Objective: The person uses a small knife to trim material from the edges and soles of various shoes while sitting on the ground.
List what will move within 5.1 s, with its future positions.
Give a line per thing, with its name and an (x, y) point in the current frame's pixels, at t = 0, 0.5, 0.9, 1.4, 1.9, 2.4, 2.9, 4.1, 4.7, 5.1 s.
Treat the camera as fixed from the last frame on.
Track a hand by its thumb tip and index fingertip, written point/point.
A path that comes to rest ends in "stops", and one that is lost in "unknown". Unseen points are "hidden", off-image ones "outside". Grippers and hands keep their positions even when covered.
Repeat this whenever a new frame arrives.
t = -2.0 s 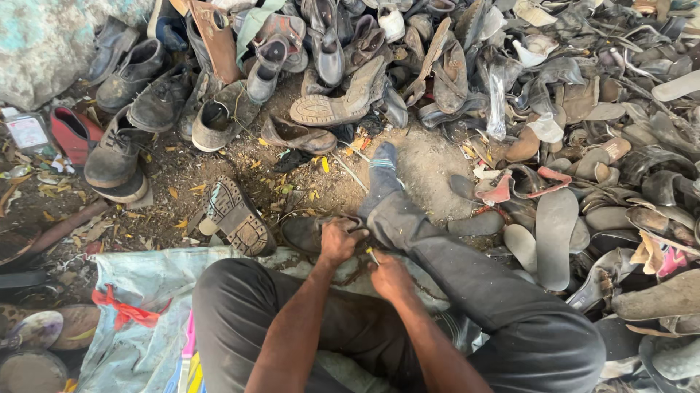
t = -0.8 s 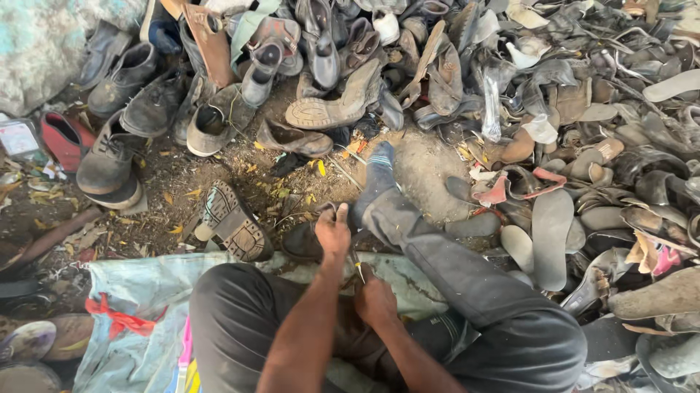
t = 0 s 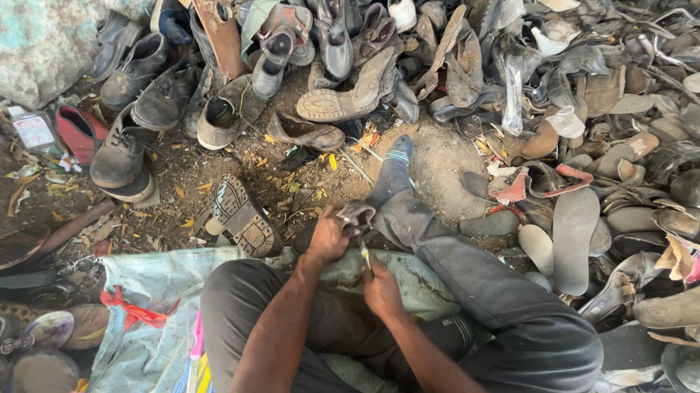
small knife with yellow band: (365, 254) (352, 288) (336, 290) (324, 295) (334, 299) (376, 279) (371, 297) (369, 238) (356, 226) (358, 234)
dark worn shoe with pinkish lining: (346, 224) (348, 223) (345, 216) (341, 217) (358, 230) (352, 209) (353, 210) (329, 232) (321, 224) (320, 226)
left hand: (356, 231)/(354, 219) (356, 228)/(352, 221) (353, 221)/(350, 215) (351, 214)/(347, 214) (351, 270)/(327, 225) (380, 242)/(342, 233) (378, 235)/(345, 236) (349, 227)/(331, 202) (343, 219)/(340, 221) (344, 222)/(341, 223)
right hand: (365, 271)/(363, 260) (352, 301)/(350, 293) (335, 300)/(334, 294) (319, 317)/(320, 318) (334, 318)/(328, 312) (378, 295)/(374, 285) (371, 316)/(376, 302) (372, 250)/(374, 234) (364, 238)/(364, 228) (363, 246)/(363, 235)

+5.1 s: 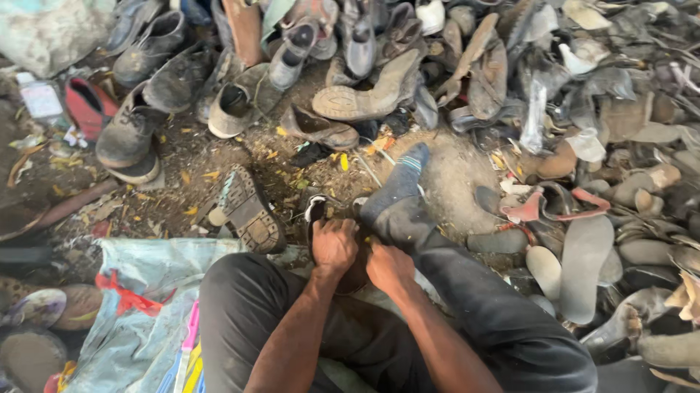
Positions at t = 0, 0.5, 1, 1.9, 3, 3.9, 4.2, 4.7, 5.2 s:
small knife with yellow band: (367, 241) (368, 253) (376, 270) (406, 294) (435, 281) (417, 285) (422, 276) (412, 275) (395, 274)
dark worn shoe with pinkish lining: (330, 229) (326, 229) (330, 228) (352, 238) (349, 227) outside stops
dark brown shoe sole: hidden hidden (378, 260) (378, 260) (378, 260) (378, 260) (376, 243) (349, 245) (189, 231)
left hand: (355, 228)/(352, 228) (355, 231)/(352, 227) (348, 230)/(350, 221) (351, 239)/(347, 228) (361, 252)/(355, 238) outside (379, 259)/(355, 247) (329, 257)/(326, 246) (201, 227)/(185, 210)
right hand: (372, 254)/(373, 243) (373, 259)/(376, 259) (379, 280)/(379, 275) (410, 301)/(424, 316) (446, 297)/(432, 294) (420, 313)/(418, 305) (426, 296)/(418, 296) (420, 296)/(412, 291) (402, 293)/(395, 293)

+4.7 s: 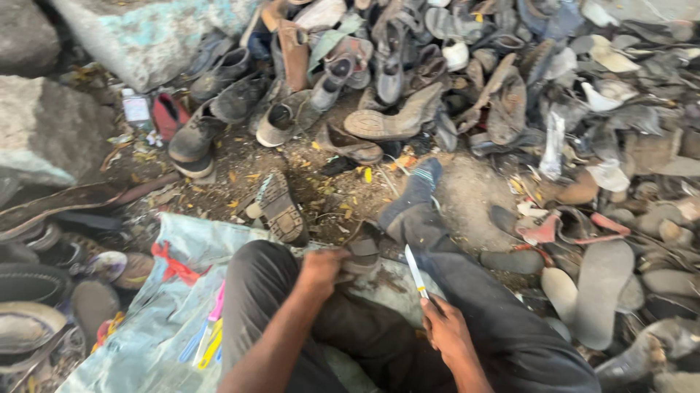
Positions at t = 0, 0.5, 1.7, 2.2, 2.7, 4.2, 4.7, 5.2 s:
small knife with yellow band: (418, 282) (402, 281) (410, 274) (407, 276) (401, 275) (371, 247) (368, 254) (367, 258)
dark brown shoe sole: (362, 249) (228, 216) hidden hidden hidden hidden hidden hidden
black shoe with tan tread: (281, 209) (281, 209) (342, 218) (353, 219) (371, 200) (368, 221) (361, 219) (361, 222)
left hand: (343, 259)/(341, 250) (238, 215)/(228, 201) (340, 234)/(338, 207) (336, 234)/(336, 232) (376, 222)/(388, 214) (352, 243)/(353, 242) stops
right hand: (423, 302)/(417, 298) (407, 298)/(401, 299) (411, 295)/(407, 296) (409, 299)/(406, 298) (407, 298)/(403, 298) (377, 265)/(379, 250) (379, 284)/(379, 254) (378, 284)/(378, 255)

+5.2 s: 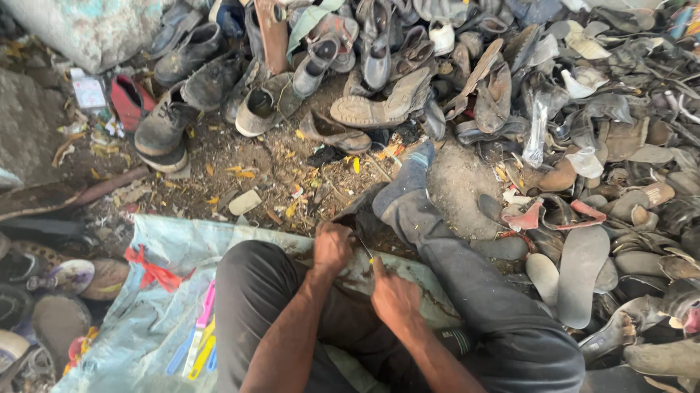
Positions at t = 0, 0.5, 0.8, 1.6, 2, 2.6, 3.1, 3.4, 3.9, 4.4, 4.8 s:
small knife with yellow band: (370, 257) (367, 263) (358, 260) (356, 277) (371, 281) (376, 304) (375, 296) (376, 279) (388, 295) (387, 257) (374, 265)
black shoe with tan tread: (359, 218) (360, 221) (358, 220) (368, 230) (380, 235) (390, 253) (395, 254) (399, 256) (370, 244) (345, 241) (354, 226)
left hand: (352, 239)/(351, 236) (353, 239)/(350, 234) (354, 240)/(351, 234) (363, 242)/(364, 239) (379, 249)/(381, 244) (392, 253)/(395, 251) (397, 254)/(400, 252) (385, 262)/(401, 251) (386, 268)/(385, 264) (379, 235)/(375, 232) (370, 225)/(367, 228)
right hand: (383, 282)/(381, 253) (367, 271)/(366, 266) (358, 273)/(360, 278) (347, 285)/(348, 283) (364, 292)/(367, 293) (369, 311)/(374, 301) (369, 303)/(365, 293) (366, 285)/(364, 285) (383, 300)/(383, 294) (385, 263)/(384, 257) (375, 281)/(376, 276)

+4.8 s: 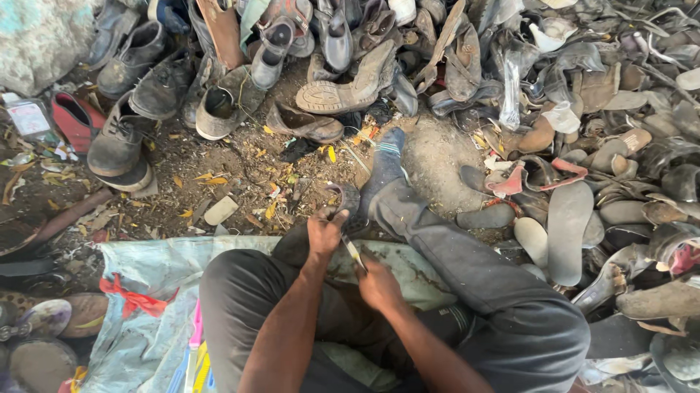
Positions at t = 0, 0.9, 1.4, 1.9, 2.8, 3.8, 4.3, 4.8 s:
small knife with yellow band: (354, 253) (350, 265) (347, 256) (332, 275) (371, 262) (350, 289) (342, 307) (366, 288)
black shoe with tan tread: (329, 216) (322, 218) (321, 219) (318, 219) (350, 209) (344, 204) (335, 220) (349, 228)
left hand: (345, 213)/(343, 216) (335, 208)/(335, 211) (332, 210)/(331, 210) (326, 206)/(324, 206) (338, 216)/(326, 213) (339, 205)/(323, 211) (339, 204)/(328, 223) (339, 209)/(343, 223)
right hand: (357, 269)/(358, 263) (353, 285)/(359, 277) (355, 277)/(353, 260) (341, 300)/(338, 286) (372, 277)/(372, 264) (349, 301)/(351, 290) (345, 326)/(349, 312) (359, 305)/(366, 293)

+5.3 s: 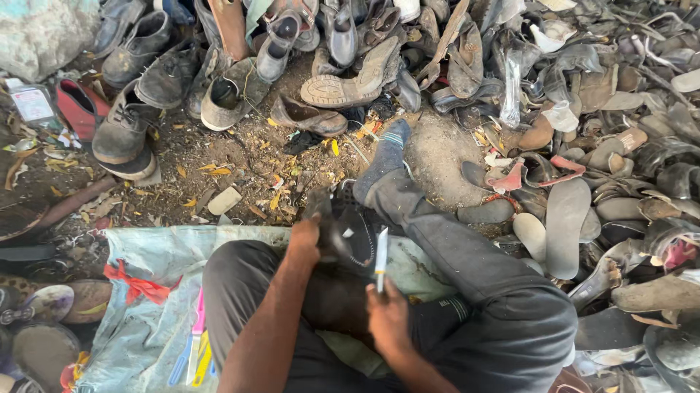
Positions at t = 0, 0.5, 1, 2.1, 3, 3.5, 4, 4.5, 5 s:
small knife with yellow band: (381, 265) (349, 221) (342, 219) (352, 260) (401, 250) (398, 243) (389, 242) (377, 251) (377, 240)
black shoe with tan tread: (342, 227) (318, 226) (307, 219) (307, 216) (396, 251) hidden hidden hidden hidden
black stitched shoe sole: hidden (345, 226) (345, 226) (345, 226) (345, 226) (348, 222) (5, 247) hidden hidden
dusty brown slip-on shoe: (308, 117) (308, 117) (308, 117) (308, 117) (308, 117) (308, 117) (308, 117) (318, 109) (314, 172)
left hand: (316, 211)/(323, 218) (319, 217)/(306, 217) (320, 214)/(314, 217) (315, 215)/(306, 213) (416, 273)/(420, 254) (344, 239)/(336, 239) (87, 267)/(94, 262) (301, 124)/(302, 112) (318, 197)/(315, 187)
right hand: (369, 286)/(370, 278) (352, 228)/(354, 215) (347, 234)/(348, 220) (357, 270)/(352, 259) (403, 270)/(408, 255) (402, 265)/(406, 249) (397, 268)/(400, 251) (384, 269)/(385, 254) (385, 263)/(388, 252)

